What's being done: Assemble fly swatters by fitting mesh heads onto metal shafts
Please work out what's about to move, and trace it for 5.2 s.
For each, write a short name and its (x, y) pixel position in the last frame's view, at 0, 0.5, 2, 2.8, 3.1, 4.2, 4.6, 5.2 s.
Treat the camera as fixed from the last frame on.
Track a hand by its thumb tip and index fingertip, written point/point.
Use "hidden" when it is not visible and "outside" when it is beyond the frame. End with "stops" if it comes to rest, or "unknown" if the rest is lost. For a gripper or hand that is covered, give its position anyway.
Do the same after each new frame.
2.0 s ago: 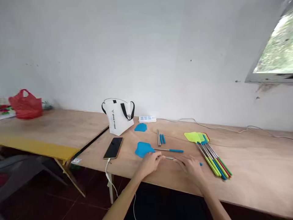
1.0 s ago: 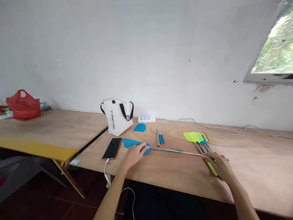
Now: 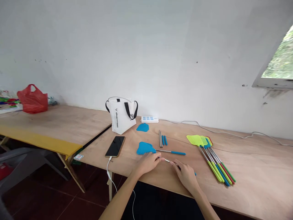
blue telescopic fly swatter: (166, 160) (170, 153) (170, 148) (161, 160) (164, 162) (164, 169) (163, 160) (158, 157)
blue telescopic fly swatter: (162, 151) (162, 151) (162, 151) (162, 151) (162, 151) (163, 150) (166, 142) (160, 146)
left hand: (164, 159)/(159, 164) (151, 148)/(146, 154) (170, 156)/(174, 159) (174, 171)/(171, 181) (167, 163)/(167, 163) (167, 171)/(166, 171) (164, 161)/(163, 162) (158, 143)/(163, 145)
right hand: (172, 162)/(171, 168) (199, 160)/(198, 164) (180, 158)/(179, 159) (179, 167)/(167, 157) (188, 158)/(183, 150) (185, 157)/(181, 157) (191, 154)/(188, 152) (185, 157)/(182, 153)

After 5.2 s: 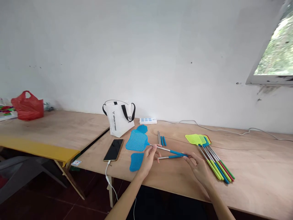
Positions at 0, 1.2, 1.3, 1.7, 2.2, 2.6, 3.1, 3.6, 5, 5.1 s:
blue telescopic fly swatter: (159, 147) (156, 148) (158, 148) (155, 150) (152, 146) (151, 149) (150, 150) (149, 153) (155, 161) (157, 162)
left hand: (157, 144)/(162, 146) (147, 140)/(151, 145) (155, 144)/(159, 149) (158, 146)/(162, 152) (128, 134)/(129, 140) (128, 137)/(134, 144) (129, 138)/(131, 147) (132, 138)/(129, 151) (159, 152)/(173, 162) (163, 155)/(177, 167)
right hand: (184, 157)/(182, 153) (183, 161)/(179, 157) (180, 161)/(175, 158) (172, 163)/(169, 164) (193, 159)/(191, 158) (190, 162)/(189, 163) (189, 161)/(189, 164) (188, 163)/(189, 166) (167, 167)/(170, 170) (167, 167)/(170, 170)

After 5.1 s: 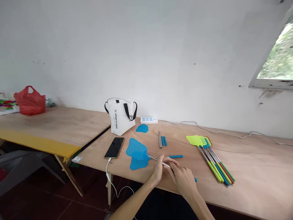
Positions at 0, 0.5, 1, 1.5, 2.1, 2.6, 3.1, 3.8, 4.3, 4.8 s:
blue telescopic fly swatter: (156, 158) (156, 158) (156, 158) (156, 158) (156, 158) (156, 158) (156, 158) (156, 158) (158, 154) (158, 153)
blue telescopic fly swatter: (158, 161) (157, 161) (160, 151) (153, 146) (156, 147) (162, 155) (162, 155) (170, 157) (163, 160) (158, 158)
left hand: (164, 155)/(177, 167) (167, 156)/(175, 166) (163, 151)/(171, 155) (146, 138)/(150, 146) (147, 139)/(155, 142) (169, 155)/(176, 160) (172, 159)/(170, 161) (170, 165)/(170, 166) (177, 174)/(177, 176) (171, 167)/(172, 169)
right hand: (167, 167)/(170, 170) (166, 168)/(167, 170) (171, 162)/(169, 162) (181, 160)/(181, 165) (187, 162)/(187, 170) (172, 162)/(168, 166) (172, 165)/(170, 165) (178, 161)/(175, 160) (176, 166)/(168, 161) (175, 166)/(167, 160)

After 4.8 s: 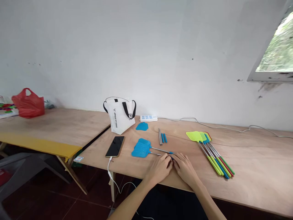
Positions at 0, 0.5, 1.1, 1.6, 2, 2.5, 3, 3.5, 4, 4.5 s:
blue telescopic fly swatter: (158, 149) (160, 149) (160, 149) (160, 149) (160, 149) (160, 149) (160, 149) (160, 149) (160, 152) (170, 141)
blue telescopic fly swatter: (158, 155) (157, 154) (157, 154) (157, 154) (157, 154) (157, 154) (157, 154) (157, 154) (158, 157) (167, 144)
right hand: (175, 161)/(167, 156) (179, 161)/(171, 155) (180, 162)/(175, 154) unknown

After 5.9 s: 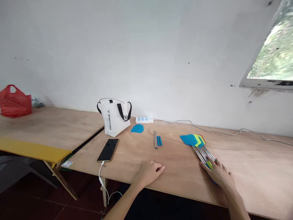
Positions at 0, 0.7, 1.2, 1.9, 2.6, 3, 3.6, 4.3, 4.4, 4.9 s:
stack of blue mesh heads: (137, 128) (137, 128) (137, 128) (137, 128) (138, 128) (137, 129) (136, 147) stops
pair of metal shafts: (156, 139) (156, 139) (156, 139) (156, 139) (156, 139) (156, 139) (155, 139) (157, 148) (158, 151) (158, 159)
pair of blue handle grips: (159, 141) (159, 141) (159, 141) (159, 141) (159, 141) (159, 141) (159, 141) (162, 151) (165, 154) (166, 156)
left hand: (164, 166)/(159, 176) (164, 167)/(159, 176) (164, 167)/(159, 176) (148, 146)/(148, 147) (145, 135)/(145, 133) (146, 135)/(146, 133) (153, 159)/(150, 151) (153, 162)/(149, 154) (153, 162)/(149, 153) (156, 158)/(158, 157)
right hand: (202, 162)/(207, 157) (201, 161)/(205, 156) (174, 164)/(174, 154) (166, 168)/(166, 158) (165, 167)/(166, 158) (165, 167)/(166, 158) (157, 150)/(159, 142) (161, 161)/(156, 155) (164, 166)/(157, 159) (167, 164)/(162, 158)

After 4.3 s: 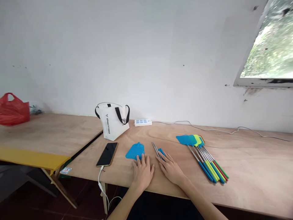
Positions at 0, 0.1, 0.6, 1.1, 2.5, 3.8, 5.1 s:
pair of metal shafts: (156, 150) (158, 154) (158, 161) (162, 162) (160, 160) stops
pair of blue handle grips: (162, 153) (164, 157) (166, 158) (178, 156) (180, 159) (177, 157) (176, 157)
left hand: (153, 165)/(149, 157) (153, 165)/(148, 156) (155, 161)/(158, 159) (157, 162)/(156, 163) (157, 164)/(157, 162) (156, 160)/(157, 161) (156, 160)/(157, 164)
right hand: (161, 164)/(155, 157) (164, 168)/(157, 161) (166, 167)/(161, 160) (179, 161)/(175, 160) (179, 162)/(181, 161) (181, 158)/(178, 156) (180, 159)/(177, 156)

